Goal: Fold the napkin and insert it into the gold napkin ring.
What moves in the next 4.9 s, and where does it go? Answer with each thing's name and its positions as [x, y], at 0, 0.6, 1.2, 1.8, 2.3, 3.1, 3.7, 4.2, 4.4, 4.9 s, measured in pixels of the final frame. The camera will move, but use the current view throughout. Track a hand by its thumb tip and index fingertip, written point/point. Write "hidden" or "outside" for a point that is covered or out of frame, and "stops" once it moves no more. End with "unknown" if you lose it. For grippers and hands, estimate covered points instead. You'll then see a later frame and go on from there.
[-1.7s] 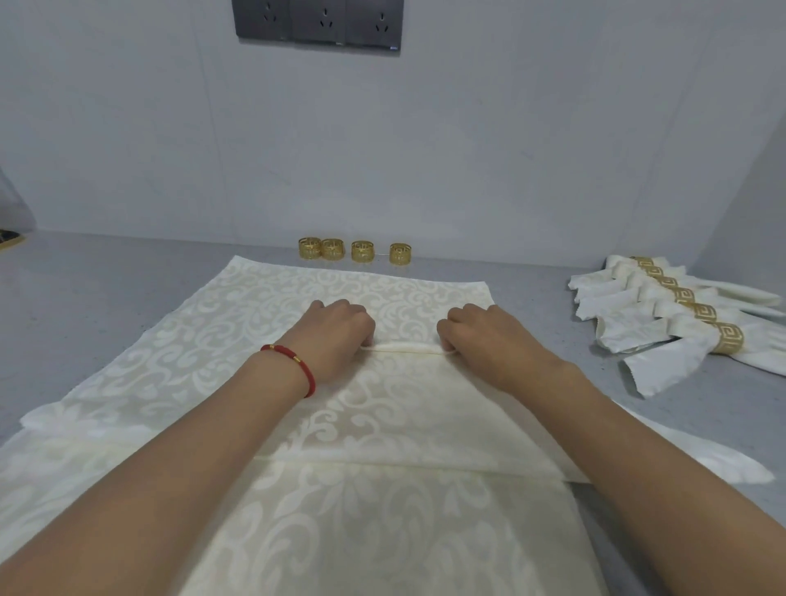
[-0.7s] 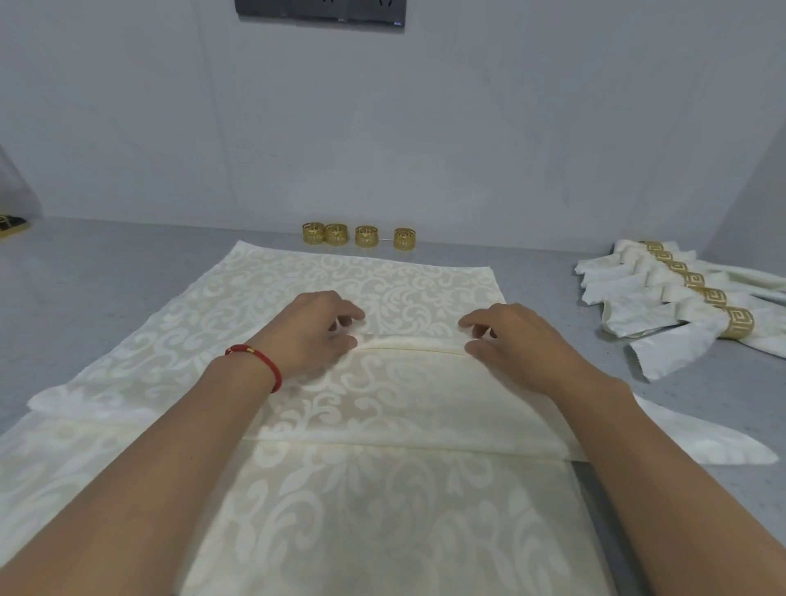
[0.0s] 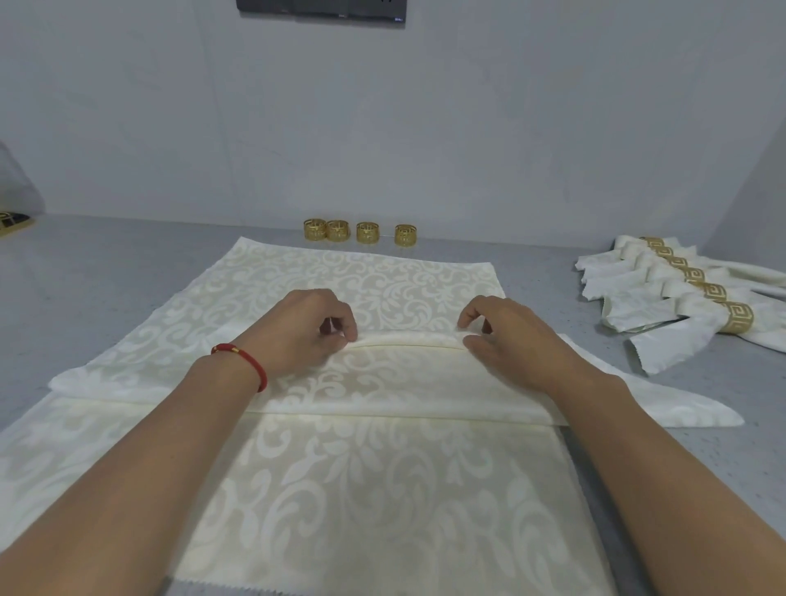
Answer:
cream patterned cloth napkin: [408, 372] [407, 372] [402, 369] [405, 374] [409, 383] [375, 394] [396, 391] [364, 388] [369, 395] [389, 402]
left hand: [342, 336]/[355, 336] [342, 338]/[358, 341] [341, 339]/[353, 346] [323, 360]/[349, 361] [316, 371]/[337, 372] [375, 423]/[380, 380] [338, 371]/[334, 391] [358, 377]/[338, 364] [357, 386]/[368, 373] [381, 399]/[385, 394]
right hand: [470, 335]/[461, 330] [468, 340]/[461, 342] [469, 346]/[465, 355] [505, 381]/[479, 374] [494, 381]/[484, 380] [358, 342]/[370, 317] [476, 346]/[503, 319] [375, 374]/[399, 324] [372, 378]/[399, 324] [398, 358]/[392, 336]

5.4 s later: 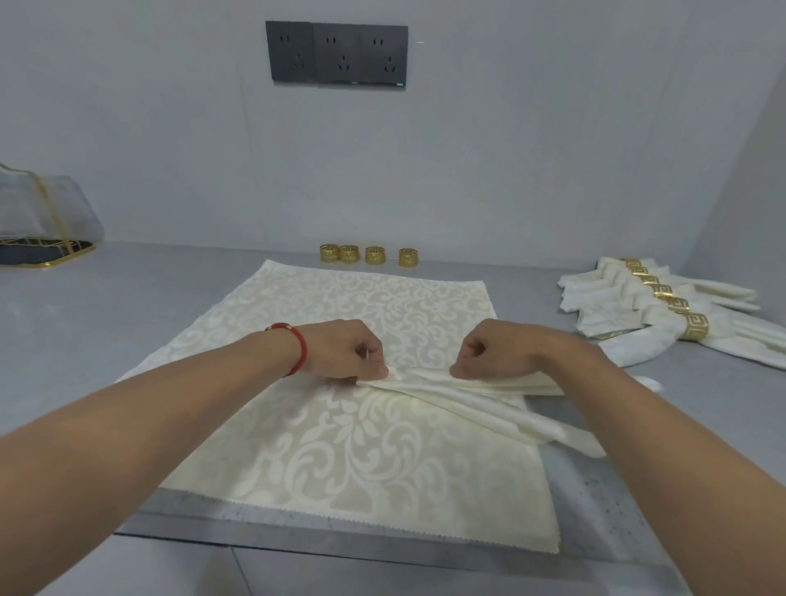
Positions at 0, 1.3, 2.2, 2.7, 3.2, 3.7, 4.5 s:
cream patterned cloth napkin: [424, 382] [408, 393] [413, 377] [411, 373] [412, 369] [414, 372] [367, 292]
left hand: [390, 368]/[372, 379] [392, 376]/[372, 380] [400, 377]/[390, 370] [405, 381]/[394, 365] [406, 370]/[393, 359] [409, 371]/[410, 356] [327, 300]/[326, 296]
right hand: [452, 369]/[480, 366] [417, 392]/[431, 380] [408, 356]/[417, 343] [417, 376]/[405, 370] [426, 370]/[418, 361] [427, 365]/[419, 362] [414, 266]/[405, 280]

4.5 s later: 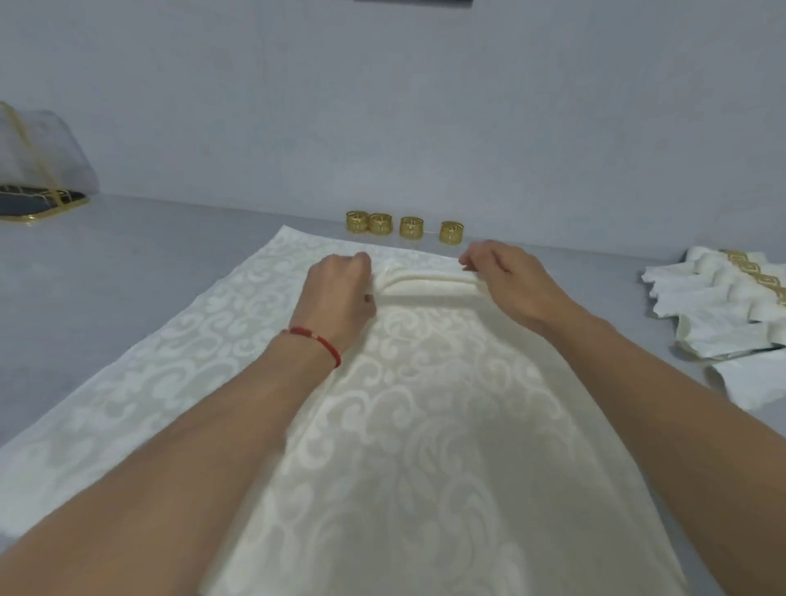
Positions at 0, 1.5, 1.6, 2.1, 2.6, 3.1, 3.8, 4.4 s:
cream patterned cloth napkin: [411, 280] [390, 280] [388, 280] [408, 270] [427, 267] [444, 302] [456, 294] [469, 292]
gold napkin ring: [451, 232] [419, 238] [416, 240] [536, 239] [544, 290] [505, 318] [488, 296] [506, 295]
left hand: [360, 288]/[359, 284] [324, 297]/[331, 291] [326, 300]/[333, 292] [333, 297]/[331, 286] [353, 291]/[349, 283] [379, 309]/[380, 300] [409, 307]/[419, 307] [432, 293]/[435, 295]
right hand: [476, 249]/[460, 266] [433, 246]/[425, 228] [430, 252]/[425, 241] [534, 238]/[545, 237] [546, 290]/[551, 270] [499, 348]/[510, 309] [482, 312]/[506, 286] [520, 294]/[505, 297]

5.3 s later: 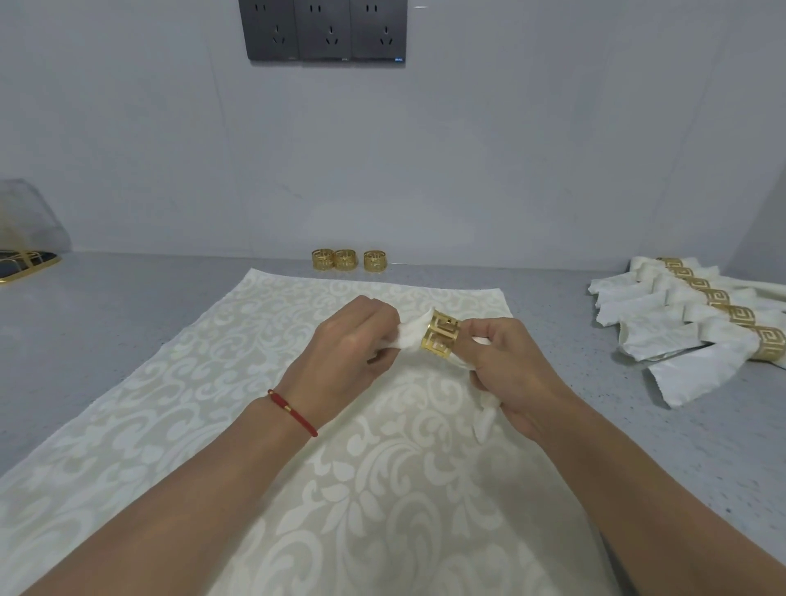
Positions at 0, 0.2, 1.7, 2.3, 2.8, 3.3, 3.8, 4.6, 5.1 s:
cream patterned cloth napkin: [415, 332] [415, 335] [394, 341] [487, 353] [697, 411] [761, 372] [758, 363] [696, 409] [696, 409]
gold napkin ring: [441, 334] [442, 334] [425, 334] [533, 346] [752, 416] outside outside hidden hidden
cream patterned cloth napkin: [368, 406] [368, 406] [368, 406] [368, 406] [368, 406] [368, 406] [368, 406] [368, 406] [386, 384]
left hand: [376, 343]/[383, 335] [378, 346]/[384, 341] [395, 325]/[395, 307] [491, 335]/[485, 311] [707, 399]/[679, 389] [765, 354]/[758, 345] [744, 328]/[730, 320] [330, 343]/[333, 335] [323, 333]/[333, 351]
right hand: [442, 329]/[439, 349] [445, 328]/[436, 335] [453, 311]/[460, 310] [555, 358]/[558, 303] outside/[768, 393] outside outside [406, 303]/[409, 300] [454, 310]/[443, 311]

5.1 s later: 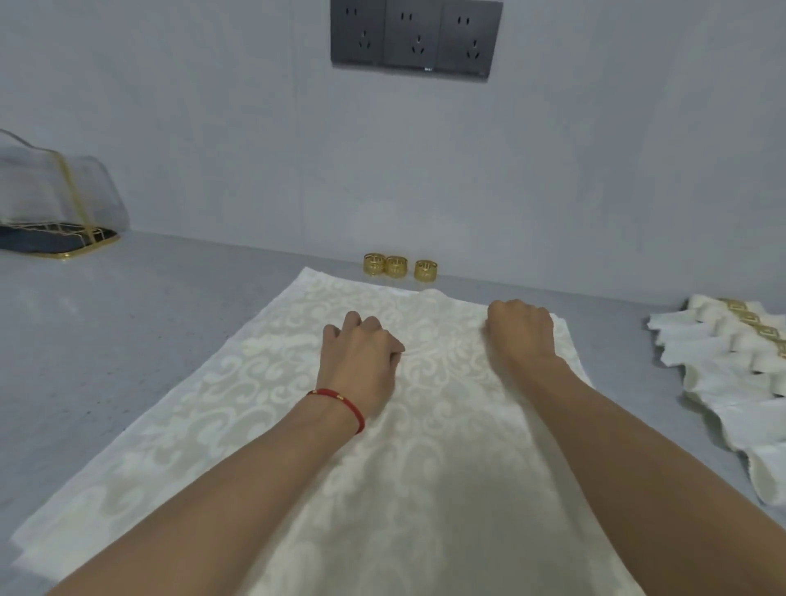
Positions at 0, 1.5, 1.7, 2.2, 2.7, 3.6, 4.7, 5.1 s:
cream patterned cloth napkin: [418, 393] [449, 516] [445, 534] [404, 412] [402, 413] [401, 415] [411, 419] [411, 419]
left hand: [386, 344]/[393, 363] outside [354, 517]/[310, 573] [358, 330]/[358, 339] [387, 319]/[387, 307] [400, 296]/[406, 295] [405, 316]/[412, 311] [395, 318]/[409, 325]
right hand: [512, 333]/[504, 334] outside [574, 572]/outside [469, 344]/[481, 350] [431, 345]/[437, 345] [432, 311]/[426, 311] [439, 325]/[428, 321] [457, 327]/[444, 329]

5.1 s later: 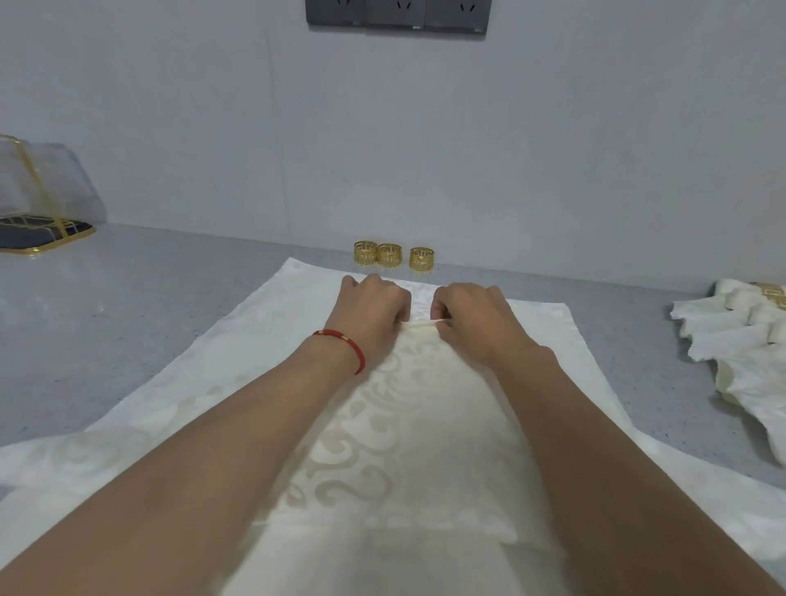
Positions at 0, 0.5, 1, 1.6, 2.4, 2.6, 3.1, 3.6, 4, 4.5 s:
cream patterned cloth napkin: [405, 424] [408, 425] [411, 427] [417, 433] [413, 440] [415, 436] [417, 442] [416, 450] [417, 453] [417, 458]
left hand: [385, 313]/[400, 320] [392, 323]/[401, 319] [382, 332]/[398, 347] [360, 348]/[383, 356] [364, 363]/[376, 369] [364, 355]/[381, 355] [354, 372]/[372, 383] [336, 396]/[368, 389] [345, 392]/[356, 404] [349, 421]/[351, 412]
right hand: [455, 321]/[441, 324] [439, 333]/[437, 332] [458, 338]/[442, 339] [479, 359]/[456, 360] [468, 368]/[460, 375] [465, 367]/[456, 363] [490, 386]/[466, 380] [503, 398]/[481, 402] [480, 404]/[474, 391] [514, 434]/[494, 435]

